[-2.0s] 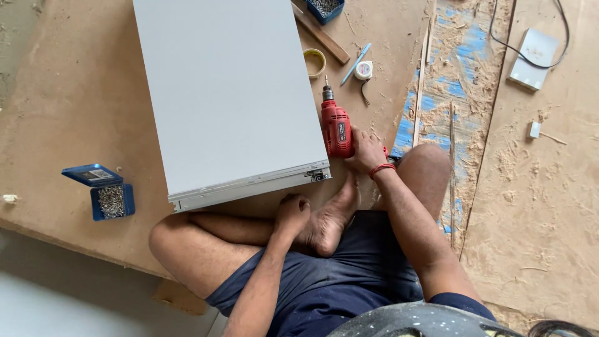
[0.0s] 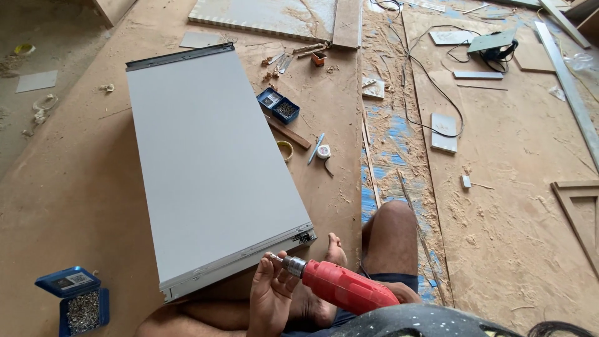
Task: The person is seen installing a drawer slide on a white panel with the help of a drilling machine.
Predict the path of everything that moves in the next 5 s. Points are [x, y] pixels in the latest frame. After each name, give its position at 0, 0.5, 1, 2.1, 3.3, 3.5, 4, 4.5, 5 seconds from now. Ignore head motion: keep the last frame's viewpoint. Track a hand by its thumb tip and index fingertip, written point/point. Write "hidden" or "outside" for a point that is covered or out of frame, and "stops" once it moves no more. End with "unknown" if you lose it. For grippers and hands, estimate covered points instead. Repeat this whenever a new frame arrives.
red electric drill: hidden hidden [344, 293] [403, 294] [401, 297] [402, 293] [404, 276] [405, 273] [402, 269]
white drawer panel with metal slides: [211, 164] [211, 164] [211, 164] [221, 171] [240, 164] [242, 161] [254, 156] [256, 156] [261, 154]
small metal screw: [269, 255] [268, 269] [270, 260] [308, 240] [313, 236] [318, 234] [337, 217] [344, 215] [341, 214]
left hand: [263, 262]/[269, 257] [260, 269]/[267, 265] [263, 260]/[271, 255] [296, 274]/[312, 239] [309, 263]/[318, 241] [314, 253]/[317, 251] [315, 257]/[320, 261] [305, 255]/[322, 264] [324, 256]/[325, 254]

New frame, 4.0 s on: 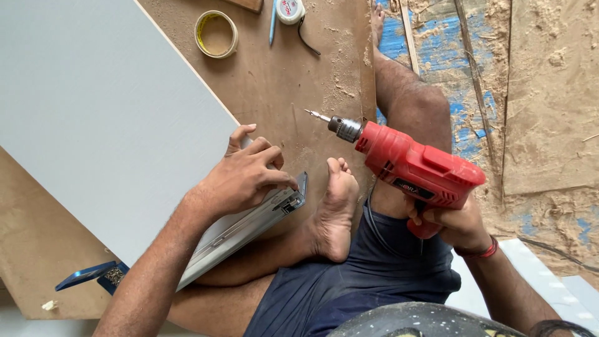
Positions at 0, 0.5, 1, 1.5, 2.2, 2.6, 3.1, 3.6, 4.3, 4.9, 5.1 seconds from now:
red electric drill: [414, 168] [414, 166] [409, 162] [411, 160] [406, 161] [406, 159] [405, 158] [399, 157] [400, 153] stops
white drawer panel with metal slides: [108, 101] [120, 91] [117, 90] [113, 89] [115, 87] [116, 86] [121, 84] [123, 84] [122, 83] [121, 96] [125, 89]
small metal screw: [309, 111] [316, 106] [311, 107] [310, 105] [306, 107] [308, 106] [305, 105] [296, 106] stops
left hand: [286, 189]/[295, 191] [277, 184]/[299, 190] [294, 187]/[300, 177] [291, 197]/[293, 177] [288, 197]/[297, 190] [289, 198]/[293, 192] [290, 197]/[296, 185] [290, 198]/[292, 187] [310, 222]/[289, 167] [298, 224]/[285, 185] [297, 223]/[288, 188]
right hand: [431, 220]/[414, 188] [434, 216]/[410, 185] [431, 212]/[407, 179] [430, 211]/[406, 177] [427, 211]/[404, 179] [427, 209]/[404, 177] [425, 210]/[402, 176] [419, 208]/[397, 173] [422, 205]/[398, 169] [426, 203]/[400, 169] [427, 204]/[401, 170]

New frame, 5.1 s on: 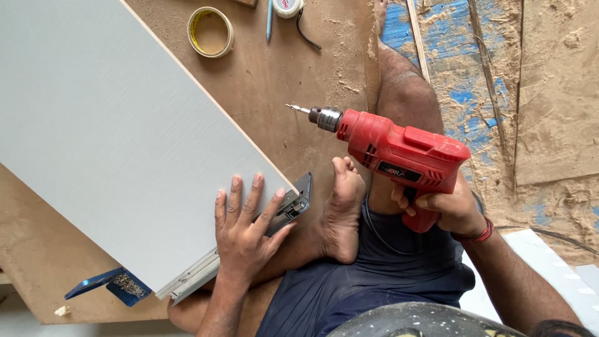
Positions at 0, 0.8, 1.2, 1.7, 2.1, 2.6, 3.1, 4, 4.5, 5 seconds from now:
red electric drill: [402, 153] [349, 191] [345, 191] [346, 190] [343, 191] [345, 187] [347, 186] [424, 213] [403, 208] [356, 208]
white drawer panel with metal slides: [103, 105] [109, 98] [109, 98] [109, 98] [109, 98] [109, 98] [94, 107] [110, 133] [104, 133] [113, 130]
small metal screw: [289, 106] [277, 131] [271, 134] [273, 134] [270, 138] [269, 135] [274, 136] [310, 152] [300, 162] [284, 158]
left hand: [295, 228]/[283, 195] [296, 222]/[285, 191] [297, 223]/[286, 192] [298, 224]/[286, 192] [297, 225]/[285, 194] [298, 221]/[284, 190] [288, 217]/[273, 178] [290, 226]/[289, 179] [292, 230]/[297, 185] [293, 227]/[295, 187]
right hand: [426, 207]/[399, 171] [361, 236]/[343, 208] [359, 236]/[341, 209] [359, 235]/[341, 207] [358, 234]/[339, 208] [358, 231]/[339, 204] [359, 232]/[342, 204] [457, 267]/[449, 220] [434, 260]/[417, 222] [370, 256]/[352, 224]

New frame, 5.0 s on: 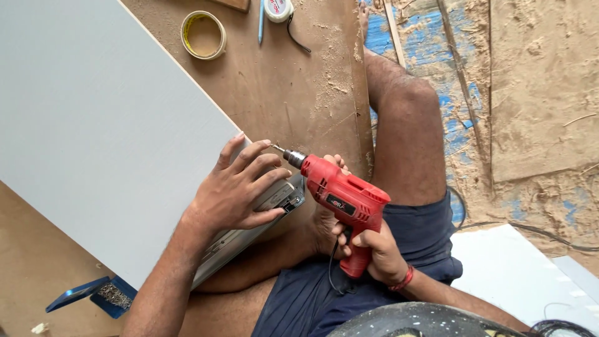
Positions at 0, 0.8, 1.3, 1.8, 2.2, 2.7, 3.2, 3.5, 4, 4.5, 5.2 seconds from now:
red electric drill: [344, 194] [336, 190] [336, 188] [337, 188] [336, 188] [341, 188] [337, 191] [338, 189] [336, 183] stops
white drawer panel with metal slides: [98, 110] [96, 99] [97, 96] [97, 96] [97, 95] [97, 100] [100, 96] [99, 95] [94, 93] [94, 92] [98, 92]
left hand: [283, 212]/[285, 172] [280, 210]/[287, 174] [281, 210]/[288, 173] [282, 210]/[288, 173] [282, 210]/[288, 173] [281, 209]/[288, 173] [281, 210]/[289, 175] [281, 210]/[288, 175] [280, 214]/[295, 190] stops
right hand: [358, 240]/[341, 210] [350, 235]/[333, 205] [351, 233]/[333, 202] [351, 234]/[333, 204] [352, 233]/[334, 203] [356, 233]/[338, 201] [352, 236]/[335, 205] [354, 234]/[336, 204] [351, 227]/[334, 197] stops

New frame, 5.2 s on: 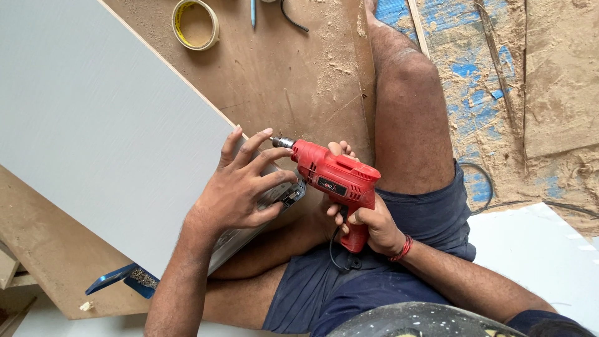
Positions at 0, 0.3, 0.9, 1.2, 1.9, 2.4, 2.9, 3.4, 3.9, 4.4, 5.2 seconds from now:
red electric drill: [336, 176] [338, 173] [337, 171] [338, 168] [361, 167] [358, 199] [350, 199] [345, 200] [346, 196] [321, 198] [299, 202]
white drawer panel with metal slides: [93, 99] [94, 101] [93, 109] [100, 120] [112, 140] [135, 151] [147, 155] [151, 159] stops
small metal screw: hidden [264, 130] [262, 131] [259, 127] [266, 116] [267, 180] [267, 182] [266, 182] [266, 179] hidden hidden
left hand: [280, 207]/[292, 182] [280, 208]/[294, 182] [218, 218]/[213, 200] [179, 264]/[146, 265] [166, 260]/[177, 253] [173, 250]/[188, 247] [174, 245]/[188, 241] stops
right hand: [355, 218]/[336, 189] [354, 215]/[336, 187] [353, 214]/[335, 182] [352, 212]/[333, 182] [385, 223]/[370, 187] [414, 252]/[378, 207] [405, 252]/[369, 202] [399, 254]/[363, 202] [393, 249]/[364, 189] [355, 251]/[338, 186] [339, 254]/[321, 189]

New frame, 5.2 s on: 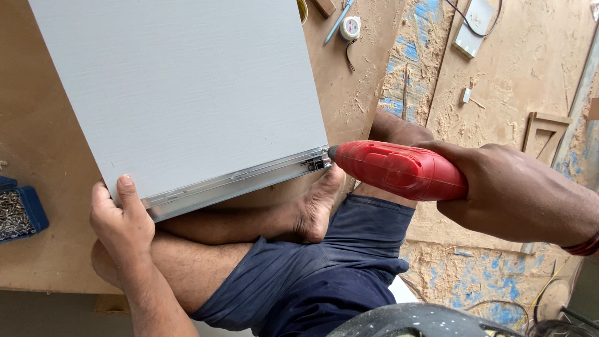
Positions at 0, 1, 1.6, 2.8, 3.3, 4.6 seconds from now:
red electric drill: [398, 170] [398, 168] [399, 168] [397, 170] [394, 167] [389, 132]
white drawer panel with metal slides: [184, 68] [184, 69] [185, 70] [188, 73] [189, 71] [146, 33]
left hand: [124, 175]/[126, 186] [122, 176]/[126, 189] [122, 175]/[127, 189] [119, 176]/[124, 186] [121, 175]/[125, 186] [98, 187]/[99, 192]
right hand: [443, 207]/[424, 166] [448, 203]/[427, 163] [450, 203]/[428, 160] [456, 193]/[416, 144] [449, 191]/[411, 153] [393, 172]/[382, 146]

